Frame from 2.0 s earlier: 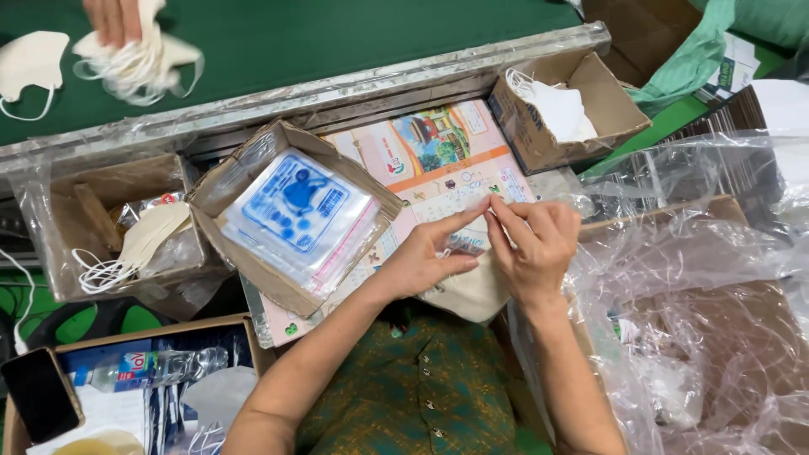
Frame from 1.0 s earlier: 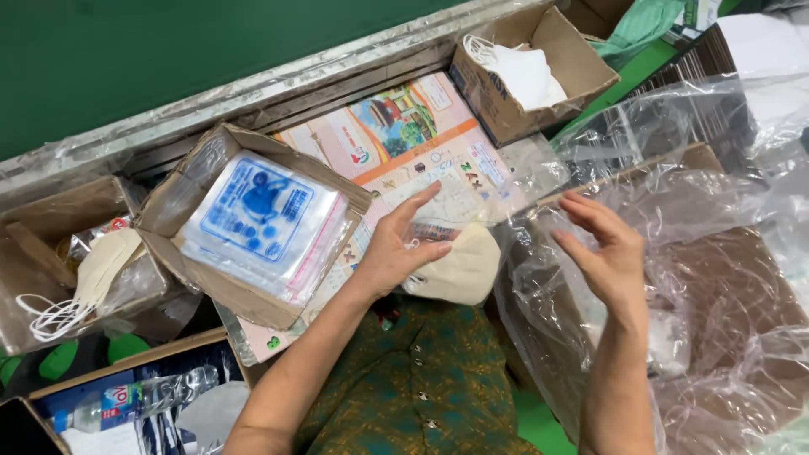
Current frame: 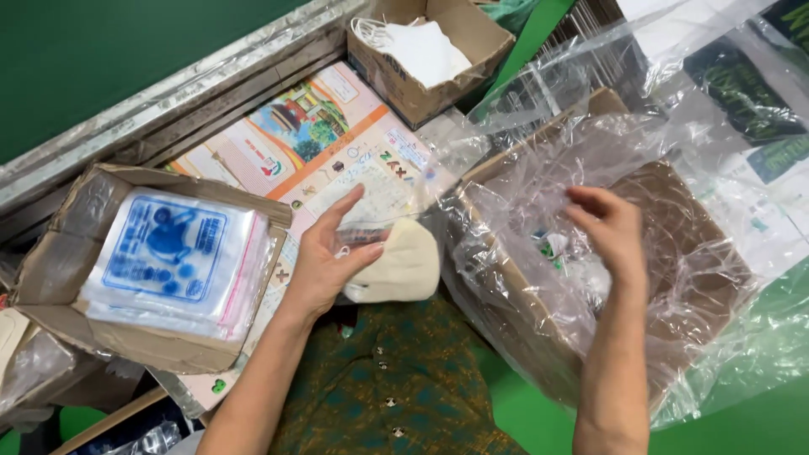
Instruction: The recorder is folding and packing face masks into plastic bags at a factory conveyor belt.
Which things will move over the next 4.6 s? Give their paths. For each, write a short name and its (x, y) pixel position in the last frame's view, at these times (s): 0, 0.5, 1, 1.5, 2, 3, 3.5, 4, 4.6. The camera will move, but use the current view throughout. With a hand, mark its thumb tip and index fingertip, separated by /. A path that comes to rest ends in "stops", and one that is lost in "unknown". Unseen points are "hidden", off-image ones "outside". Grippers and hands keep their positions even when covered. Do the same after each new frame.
clear bag of cream masks: (394, 257) (407, 254) (414, 261) (401, 281) (382, 274) (267, 82) outside stops
stack of cream face masks: hidden hidden hidden hidden hidden hidden outside outside (360, 241)
left hand: (384, 247)/(366, 188) (390, 247)/(374, 189) (401, 249)/(384, 191) (357, 247)/(379, 221) (346, 225)/(336, 226) (177, 200)/(145, 171) (150, 138)/(101, 100) outside (344, 267)/(324, 229)
right hand: (564, 210)/(564, 192) (630, 202)/(637, 187) (467, 251)/(462, 193) (464, 232)/(443, 216) (443, 222)/(470, 219) (346, 286)/(332, 266) (318, 277)/(321, 271) unknown

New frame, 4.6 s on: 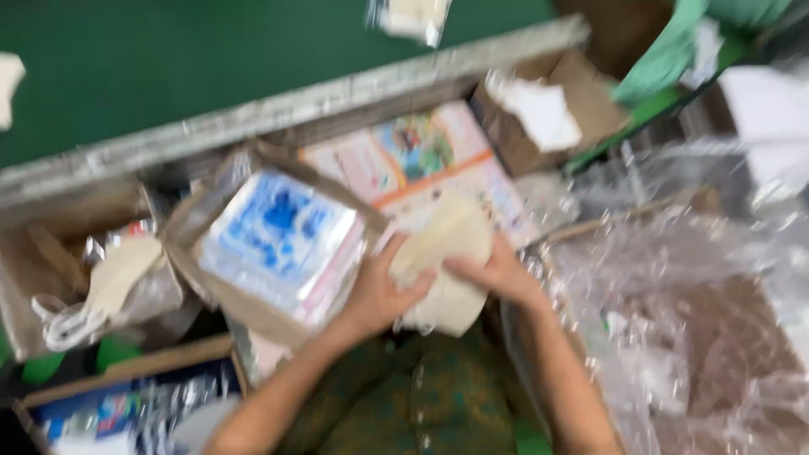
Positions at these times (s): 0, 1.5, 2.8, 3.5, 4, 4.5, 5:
stack of cream face masks: (445, 263) (418, 266) (400, 221) (434, 235) (445, 242) (451, 278) (471, 303)
clear plastic bag: hidden hidden (345, 243) (420, 229) (442, 226) (449, 254) (470, 284)
left hand: (423, 281)/(414, 240) (420, 278)/(402, 226) (335, 214)/(334, 207) (414, 255)/(424, 219) (438, 267)/(442, 239) (453, 256)/(462, 215) (468, 282)/(477, 225)
right hand: (461, 264)/(458, 225) (411, 270)/(410, 235) (389, 240)/(395, 218) (442, 240)/(438, 223) (452, 259)/(464, 243) (470, 262)/(466, 247) (507, 222)/(508, 219)

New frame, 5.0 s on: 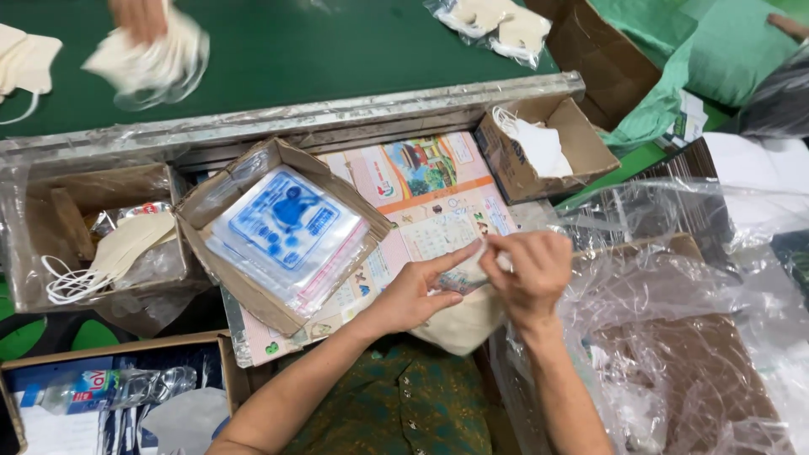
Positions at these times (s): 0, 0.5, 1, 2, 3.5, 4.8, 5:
stack of cream face masks: (460, 313) (419, 297) (449, 329) (472, 378) hidden (484, 40) (484, 40)
clear plastic bag: (460, 298) (418, 288) (447, 320) (467, 370) hidden (485, 42) (485, 42)
stack of cream face masks: hidden hidden hidden hidden hidden (265, 61) (378, 198)
left hand: (458, 298)/(472, 244) (414, 274)/(403, 215) (438, 299)/(442, 251) (418, 298)/(436, 296) (301, 164)/(262, 112) (250, 89)/(252, 66) (352, 206)/(363, 181)
right hand: (501, 242)/(502, 238) (652, 352)/(656, 330) (504, 305)/(490, 287) (543, 338)/(526, 332) (618, 322)/(622, 311) (439, 245)/(438, 221) (408, 210)/(424, 150)

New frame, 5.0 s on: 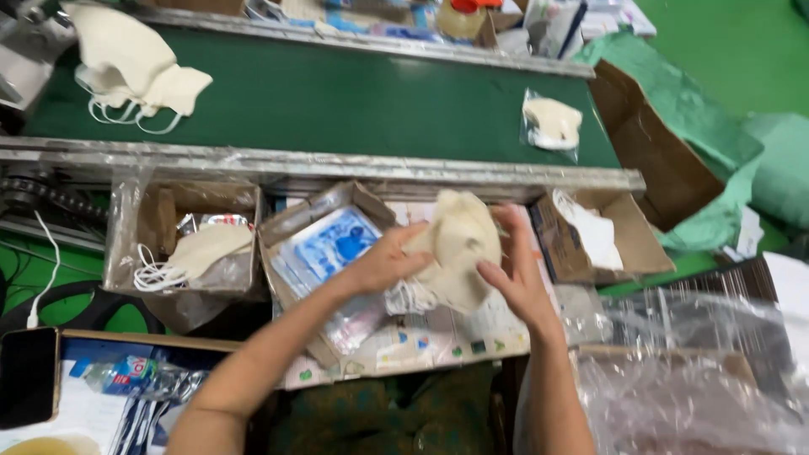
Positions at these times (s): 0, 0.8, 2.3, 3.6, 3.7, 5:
stack of cream face masks: (453, 250) (469, 295) (490, 319) (501, 343) (497, 342) (487, 390)
clear plastic bag: hidden hidden (352, 265) (488, 323) (489, 326) (487, 371)
left hand: (427, 253)/(440, 232) (458, 334)/(452, 309) (380, 277)/(380, 278) (487, 361)/(503, 310) (490, 378)/(510, 302) (491, 370)/(508, 314)
right hand: (481, 267)/(504, 217) (486, 328)/(536, 294) (468, 345)/(481, 325) (515, 371)/(525, 357) (503, 377)/(518, 365) (551, 345)/(557, 337)

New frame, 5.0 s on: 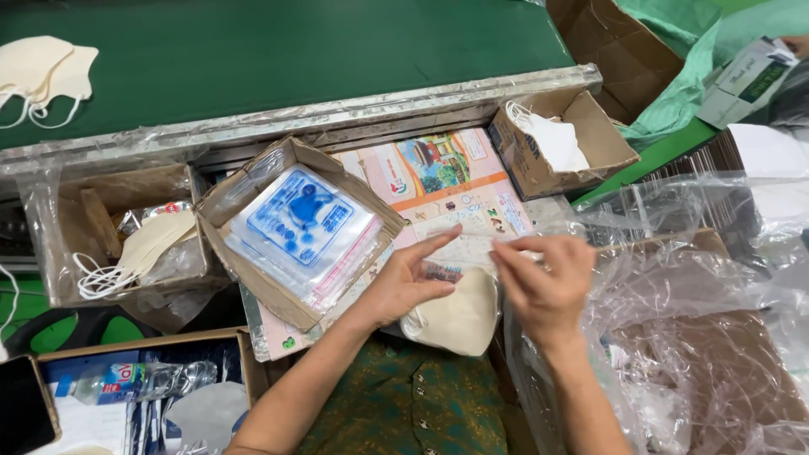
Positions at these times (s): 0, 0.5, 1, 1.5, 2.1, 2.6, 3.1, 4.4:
stack of cream face masks: (455, 311) (467, 336) (475, 299) (463, 327) (453, 309) (496, 48) stops
clear plastic bag: (453, 293) (465, 325) (474, 286) (460, 319) (452, 305) (500, 49) stops
stack of cream face masks: hidden hidden hidden hidden (30, 74) (30, 74) (30, 74) (332, 116)
left hand: (451, 290)/(458, 232) (465, 316)/(481, 256) (468, 287)/(463, 228) (433, 273)/(455, 257) (405, 238)/(400, 249) (272, 160)/(253, 136) (251, 111)/(231, 84) (301, 123)/(310, 98)
right hand: (499, 250)/(502, 240) (596, 268)/(609, 271) (662, 327)/(674, 300) (522, 295)/(505, 274) (513, 266)/(521, 274) (450, 111)/(450, 95) (448, 208)/(444, 210) (442, 181)/(442, 157)

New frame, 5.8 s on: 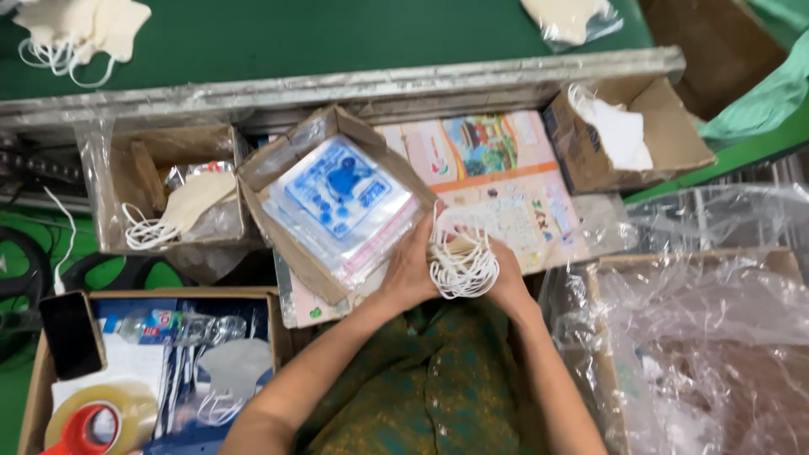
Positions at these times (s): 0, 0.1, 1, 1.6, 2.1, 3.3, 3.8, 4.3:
stack of cream face masks: (463, 259) (455, 264) (487, 242) (458, 236) (463, 248) (470, 283) (477, 292) (484, 319)
clear plastic bag: hidden hidden (342, 201) (395, 253) (446, 254) (476, 265) (485, 272) (488, 300)
left hand: (461, 278)/(434, 207) (460, 281)/(438, 212) (372, 212)/(370, 215) (400, 216)/(398, 210) (451, 247)/(453, 205) (471, 282)/(482, 254) (475, 270)/(487, 218) (485, 302)/(506, 246)
right hand: (459, 268)/(465, 238) (451, 272)/(455, 237) (470, 261)/(478, 244) (443, 245)/(449, 227) (472, 240)/(478, 221) (495, 279)/(499, 263) (550, 245)/(556, 232) (551, 254)/(559, 248)

